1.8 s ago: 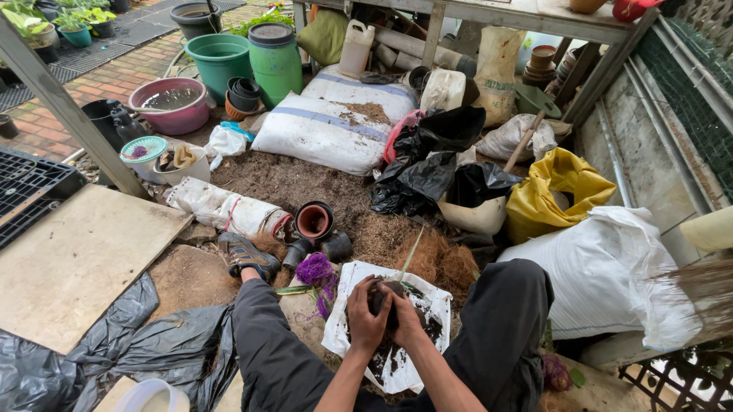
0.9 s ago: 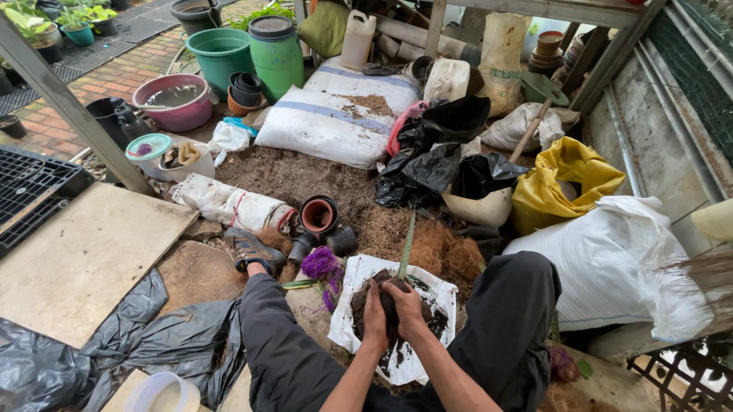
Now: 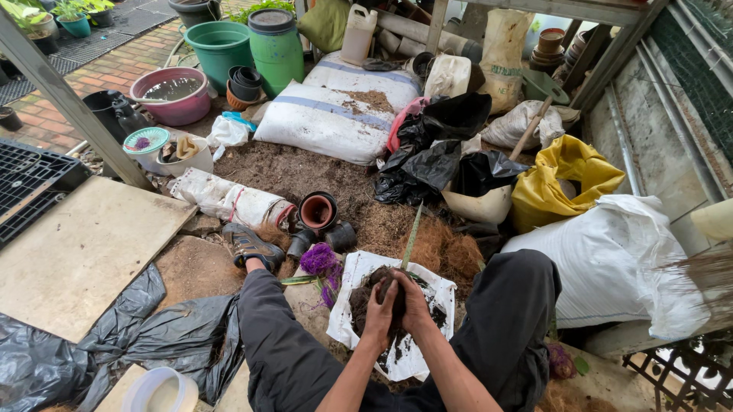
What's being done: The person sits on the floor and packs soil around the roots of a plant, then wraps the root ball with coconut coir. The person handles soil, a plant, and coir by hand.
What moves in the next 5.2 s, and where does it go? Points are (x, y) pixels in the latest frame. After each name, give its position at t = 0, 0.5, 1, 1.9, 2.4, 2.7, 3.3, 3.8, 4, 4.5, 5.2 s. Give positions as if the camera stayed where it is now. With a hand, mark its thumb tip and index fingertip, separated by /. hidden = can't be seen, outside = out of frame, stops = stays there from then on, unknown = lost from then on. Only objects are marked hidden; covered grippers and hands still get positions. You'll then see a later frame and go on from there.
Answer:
left hand: (393, 284)/(391, 278) (382, 284)/(384, 275) (391, 289)/(388, 274) (408, 301)/(384, 274) (406, 300)/(374, 273) (415, 307)/(387, 273) (412, 307)/(379, 267) (413, 303)/(375, 264) (412, 305)/(377, 263) (416, 309)/(378, 263) (372, 283)/(383, 285)
right hand: (397, 272)/(390, 271) (401, 270)/(391, 272) (398, 273)/(391, 274) (397, 274)/(388, 276) (401, 270)/(393, 274) (409, 267)/(397, 273) (405, 272)/(390, 274) (406, 272)/(396, 267) (405, 273)/(392, 273) (397, 274)/(386, 269) (388, 283)/(379, 284)

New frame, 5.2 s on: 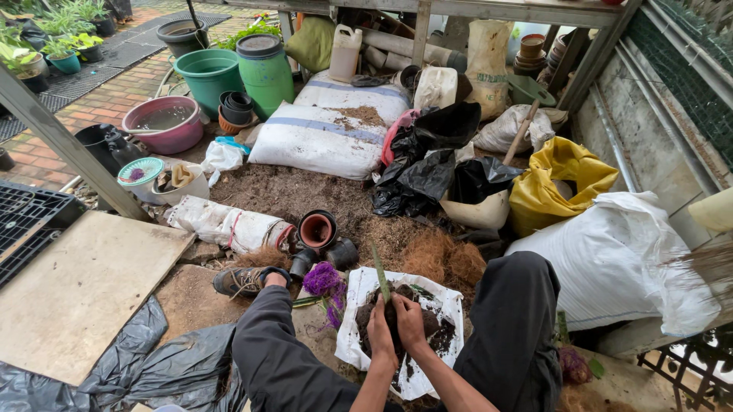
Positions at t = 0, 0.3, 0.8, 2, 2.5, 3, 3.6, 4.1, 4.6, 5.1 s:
left hand: (378, 298)/(389, 299) (381, 301)/(391, 299) (382, 302)/(392, 299) (374, 308)/(389, 304) (374, 299)/(393, 296) (405, 305)/(397, 298) (418, 313)/(397, 295) (384, 299)/(381, 306) (399, 308)/(397, 321) (394, 306)/(394, 298)
right hand: (394, 296)/(385, 299) (395, 297)/(387, 302) (395, 296)/(384, 305) (392, 302)/(386, 301) (389, 302)/(393, 295) (415, 284)/(413, 278) (405, 302)/(391, 304) (410, 293)/(389, 296) (404, 291)/(369, 302) (406, 300)/(389, 303)

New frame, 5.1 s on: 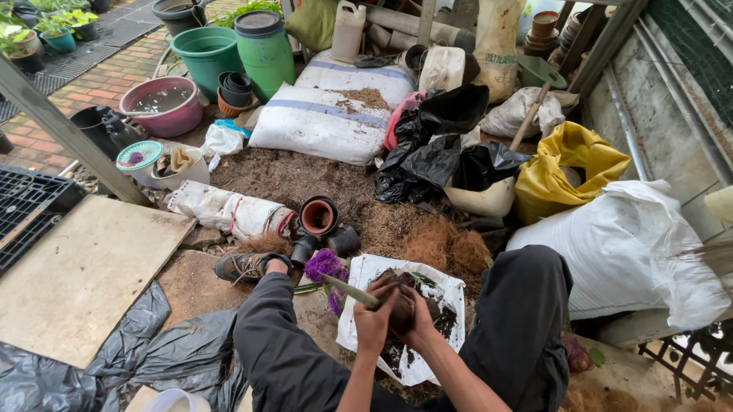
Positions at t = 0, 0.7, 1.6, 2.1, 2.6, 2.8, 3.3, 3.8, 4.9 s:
single-leaf plant with soil root ball: (396, 309) (390, 291) (364, 282) (362, 302) (368, 310) (367, 310) (374, 313) (389, 322) (382, 328)
handful of dark soil: hidden hidden (430, 276) (426, 298) (418, 317) (417, 321) (417, 323) (416, 317) (419, 325)
left hand: (396, 292)/(395, 284) (402, 296)/(380, 275) (347, 271)/(356, 268) (347, 292)/(354, 293) (353, 298)/(360, 301) (353, 299)/(360, 301) (363, 295)/(368, 299) (387, 302)/(392, 305) (384, 307)/(376, 314)
right hand: (408, 285)/(390, 288) (414, 271)/(395, 272) (423, 288)/(424, 292) (420, 314)/(424, 283) (409, 316)/(423, 317) (409, 310)/(429, 327) (412, 317)/(417, 312) (406, 300)/(412, 320) (413, 305)/(415, 307)

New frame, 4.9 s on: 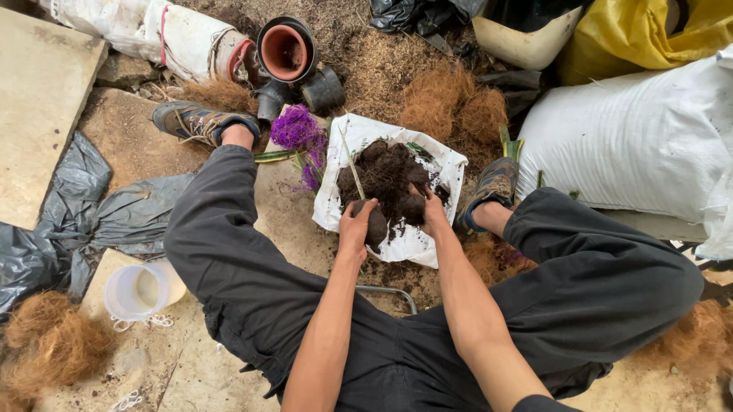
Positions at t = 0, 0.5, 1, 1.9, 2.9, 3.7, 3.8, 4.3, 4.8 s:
handful of dark soil: (413, 207) (411, 204) (413, 203) (416, 198) (404, 192) (411, 197) (412, 198) (404, 204) (397, 207)
right hand: (410, 186)/(412, 184) (421, 183)/(413, 189) (412, 181)/(417, 190) (414, 180)/(417, 185) (397, 198)/(408, 183) (408, 176)/(411, 173) (406, 183)/(413, 180) (396, 199)/(404, 190) (386, 210)/(401, 195)

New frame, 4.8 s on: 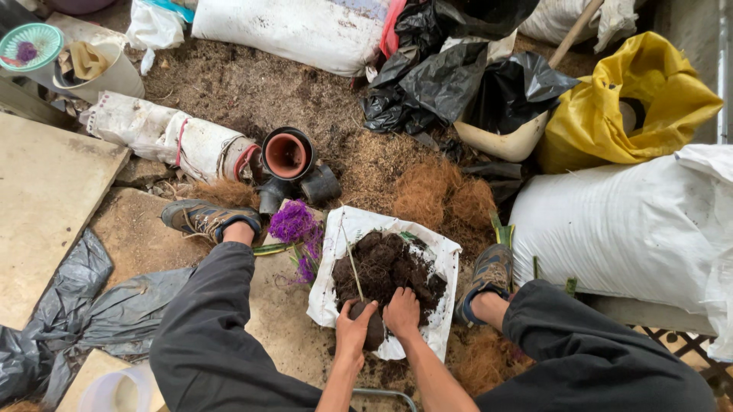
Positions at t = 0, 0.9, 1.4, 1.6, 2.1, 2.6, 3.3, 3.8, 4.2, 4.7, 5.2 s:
single-leaf plant with soil root ball: (369, 323) (366, 321) (365, 317) (365, 323) (357, 347) (357, 388) (395, 361) (386, 354) (385, 370) (412, 376) (415, 358)
handful of dark soil: (397, 304) (396, 305) (399, 311) (399, 308) (398, 327) (408, 340) (431, 358) (401, 361) hidden hidden hidden
left hand: (375, 303)/(364, 302) (371, 300)/(363, 305) (364, 296)/(357, 299) (364, 302)/(363, 301) (349, 336)/(342, 330) (335, 371)/(360, 361) (370, 345)/(378, 330) (365, 331)/(380, 316) (362, 346)/(383, 333) (398, 377)/(381, 335) (411, 384)/(390, 329)
right hand: (386, 307)/(401, 291) (385, 307)/(396, 287) (388, 300)/(386, 292) (393, 288)/(385, 293) (403, 320)/(392, 305) (415, 333)/(394, 317) (452, 344)/(422, 330) (380, 385)/(392, 333) (442, 345)/(408, 327) (410, 353)/(401, 334) (450, 336)/(426, 328)

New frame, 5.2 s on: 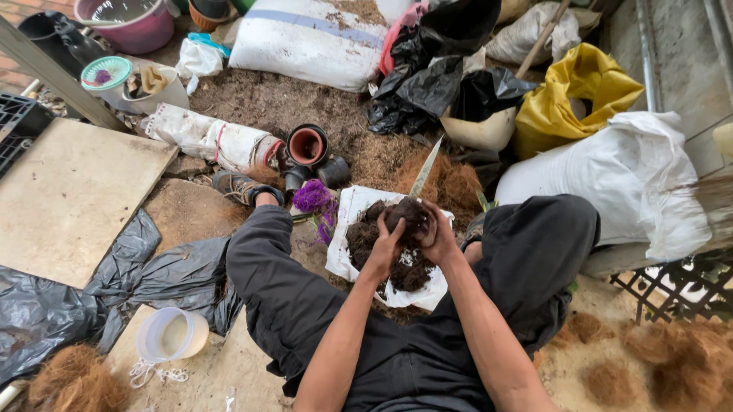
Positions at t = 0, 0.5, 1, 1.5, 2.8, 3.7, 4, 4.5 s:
single-leaf plant with soil root ball: (407, 220) (409, 222) (405, 222) (405, 223) (407, 222) (409, 220) (416, 222) (425, 225)
left hand: (403, 220)/(389, 206) (425, 228)/(391, 202) (399, 221)/(386, 204) (415, 225)/(401, 209) (417, 227)/(398, 206) (409, 221)/(398, 204) (409, 222)/(406, 209) (442, 237)/(417, 208)
right hand: (429, 203)/(413, 204) (418, 202)/(405, 209) (418, 206)/(400, 206) (408, 206)/(402, 211) (407, 208)/(403, 204) (414, 207)/(407, 201) (421, 207)/(413, 198) (430, 215)/(421, 209)

